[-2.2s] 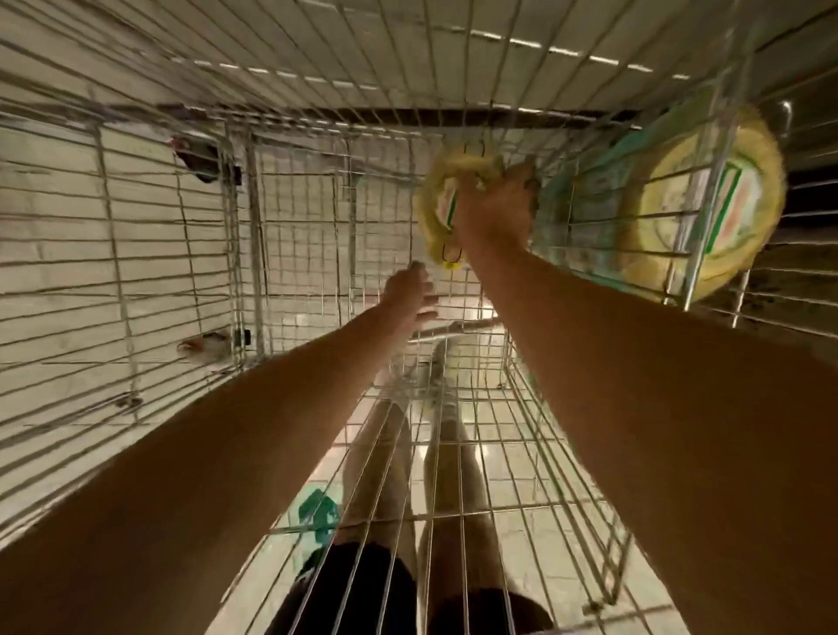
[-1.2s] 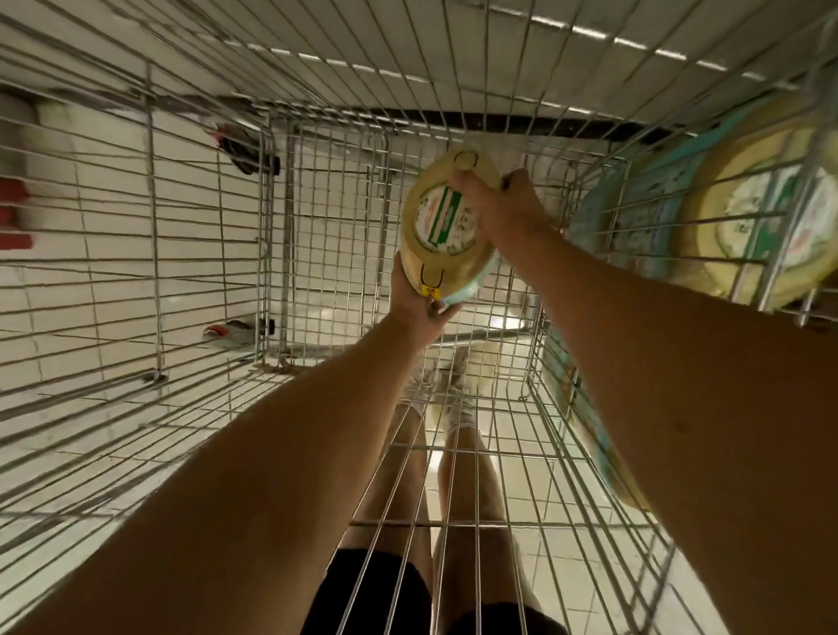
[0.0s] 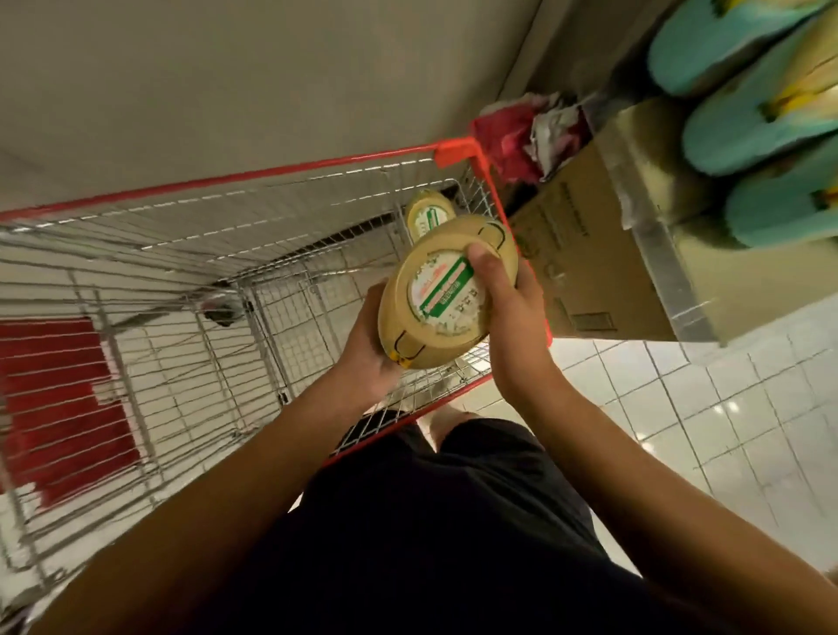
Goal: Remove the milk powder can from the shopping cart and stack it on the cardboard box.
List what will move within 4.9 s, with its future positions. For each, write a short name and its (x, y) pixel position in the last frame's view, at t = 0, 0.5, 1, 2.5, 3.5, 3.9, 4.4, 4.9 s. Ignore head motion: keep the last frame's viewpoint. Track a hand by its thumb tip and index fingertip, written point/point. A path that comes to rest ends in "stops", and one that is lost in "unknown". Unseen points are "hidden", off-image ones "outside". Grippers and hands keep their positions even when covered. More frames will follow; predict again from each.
teal milk powder can with gold lid: (445, 292) (619, 323) (720, 301) (801, 248) outside stops
left hand: (405, 278)/(440, 281) (628, 303)/(652, 315) (739, 283)/(772, 291) (795, 257)/(766, 248) (572, 277)/(581, 276) (478, 268)/(499, 265) (422, 257)/(439, 258) (447, 250)/(459, 262)
right hand: (470, 252)/(470, 250) (781, 314)/(725, 310) outside outside outside (661, 304)/(669, 282) (519, 245)/(518, 231) (435, 210)/(440, 206)

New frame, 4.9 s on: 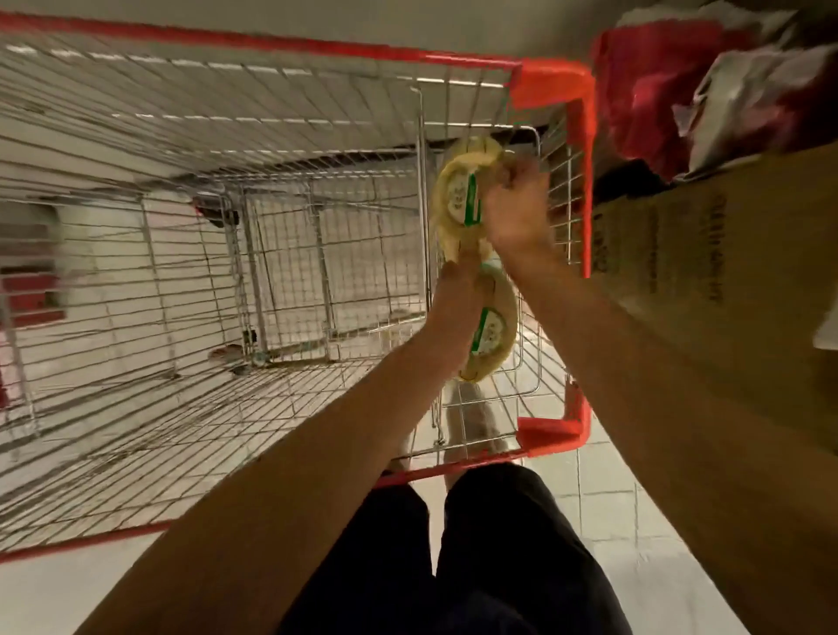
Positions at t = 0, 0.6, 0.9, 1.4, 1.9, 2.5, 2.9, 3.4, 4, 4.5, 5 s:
teal milk powder can with gold lid: (469, 196) (466, 191) (468, 194) (481, 204) (505, 205) (701, 250) outside hidden hidden hidden hidden
left hand: (479, 253)/(493, 274) (459, 241)/(476, 238) (443, 221)/(475, 224) (425, 255)/(473, 250) (357, 239)/(427, 253) (556, 252)/(640, 301) unknown
right hand: (486, 176)/(497, 170) (464, 143)/(482, 150) (466, 153)/(483, 159) (491, 148)/(520, 143) (771, 67)/(631, 142) unknown

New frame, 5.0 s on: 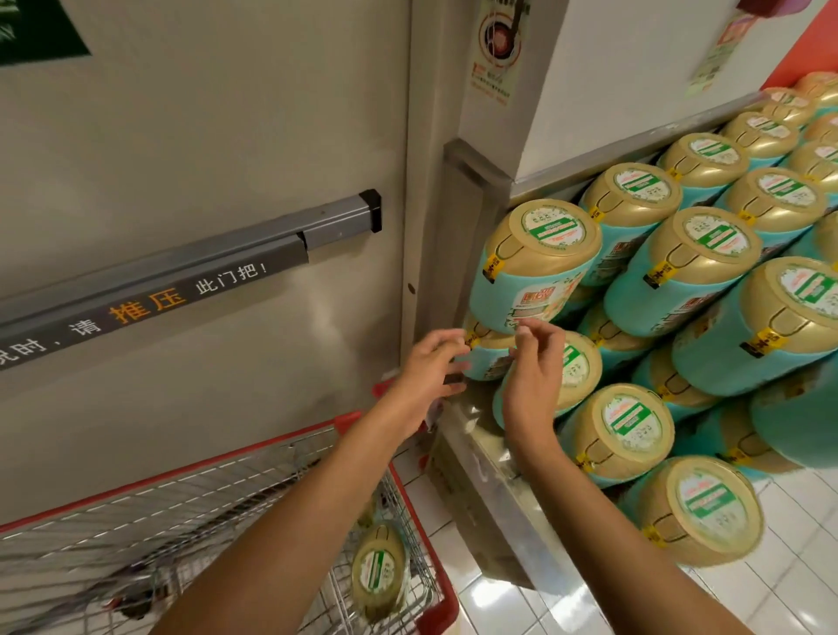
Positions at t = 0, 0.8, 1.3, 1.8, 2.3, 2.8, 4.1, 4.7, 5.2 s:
teal milk powder can with gold lid: (378, 571) (378, 571) (373, 547) (371, 535) (360, 496) (460, 412) (601, 319) stops
left hand: (459, 342)/(466, 334) (340, 528)/(348, 530) (357, 554)/(359, 555) (347, 544)/(360, 542) (318, 491)/(340, 493) (403, 400)/(435, 401) (517, 316)/(510, 308) (500, 382)/(514, 376) (357, 484)/(380, 489)
right hand: (524, 331)/(520, 325) (361, 508)/(364, 504) (364, 544)/(387, 537) (360, 534)/(373, 522) (366, 446)/(372, 460) (501, 382)/(486, 375) (686, 286)/(631, 281) (664, 373)/(644, 363) (448, 469)/(441, 463)

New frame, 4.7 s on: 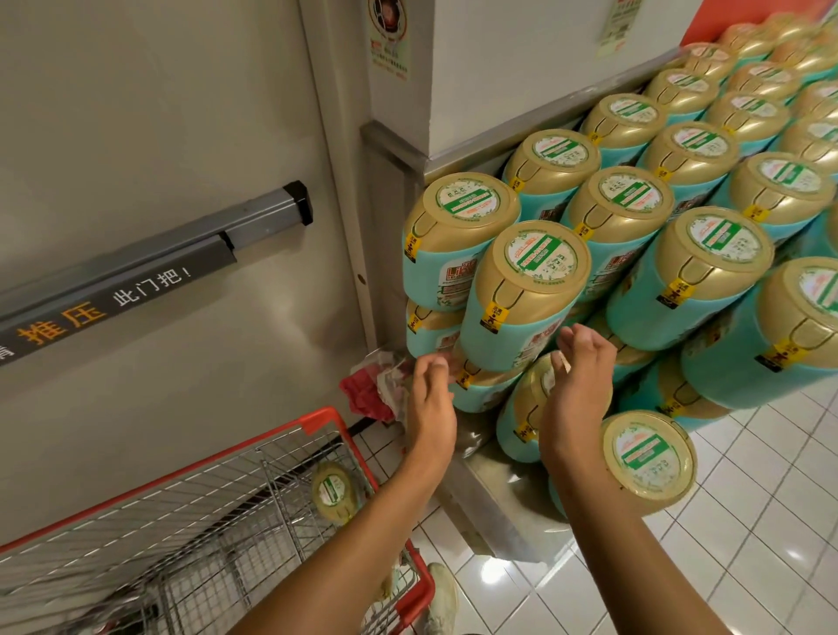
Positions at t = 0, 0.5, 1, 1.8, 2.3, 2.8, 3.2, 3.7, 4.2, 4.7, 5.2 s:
teal milk powder can with gold lid: (389, 580) (389, 580) (389, 580) (375, 565) (373, 561) (362, 542) (327, 505) (275, 506) (323, 469) (464, 441) (569, 385)
left hand: (437, 362)/(453, 354) (312, 479)/(337, 481) (350, 569)/(360, 567) unknown
right hand: (584, 334)/(570, 327) (394, 453)/(388, 448) (337, 524)/(335, 527) (344, 524)/(367, 522) (340, 523)/(359, 525) (306, 516)/(332, 509) (286, 470)/(298, 475) (274, 455)/(267, 473) (348, 443)/(328, 438) (524, 416)/(487, 398) (655, 350)/(608, 341)

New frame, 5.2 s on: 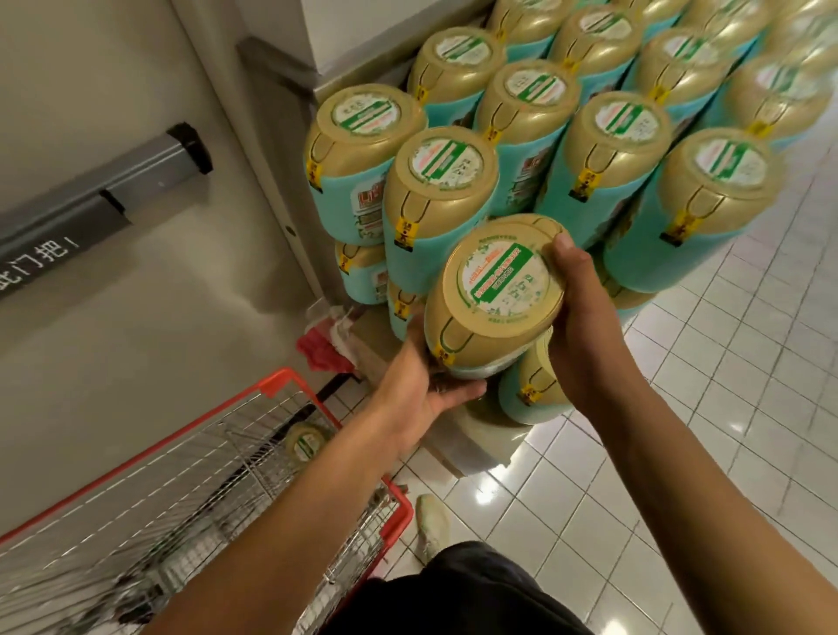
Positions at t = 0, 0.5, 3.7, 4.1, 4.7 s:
teal milk powder can with gold lid: (495, 296) (524, 254) hidden hidden hidden
teal milk powder can with gold lid: (306, 444) (306, 444) (321, 455) (323, 459) (303, 444)
left hand: (433, 317)/(458, 308) (460, 279)/(473, 278) unknown
right hand: (557, 239)/(512, 237) (593, 195)/(543, 199) (282, 435)/(303, 427) (277, 439)/(304, 430) (239, 417)/(264, 418)

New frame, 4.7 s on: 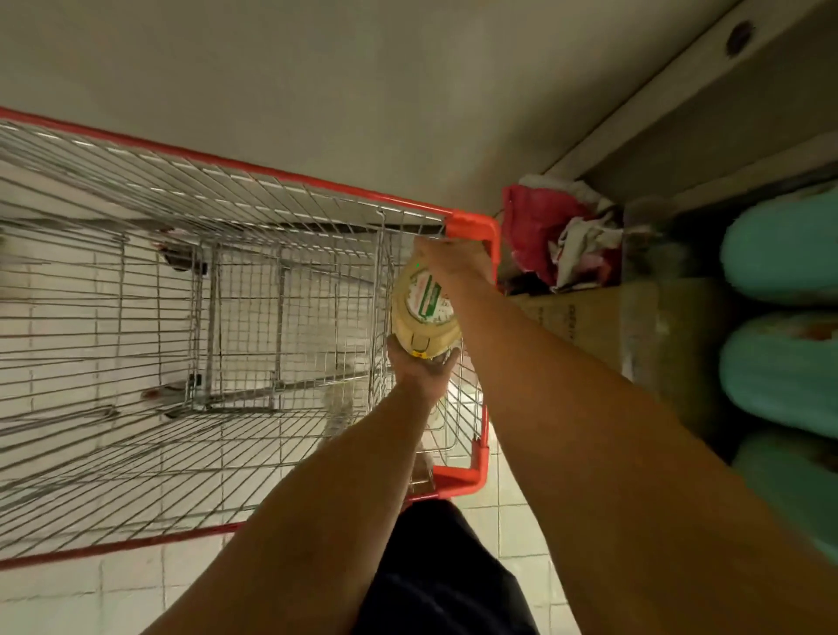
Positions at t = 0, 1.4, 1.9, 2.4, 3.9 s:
teal milk powder can with gold lid: (427, 304) (556, 572) outside outside outside
left hand: (401, 330)/(420, 328) (469, 423)/(509, 482) outside outside outside
right hand: (414, 237)/(431, 258) outside outside unknown

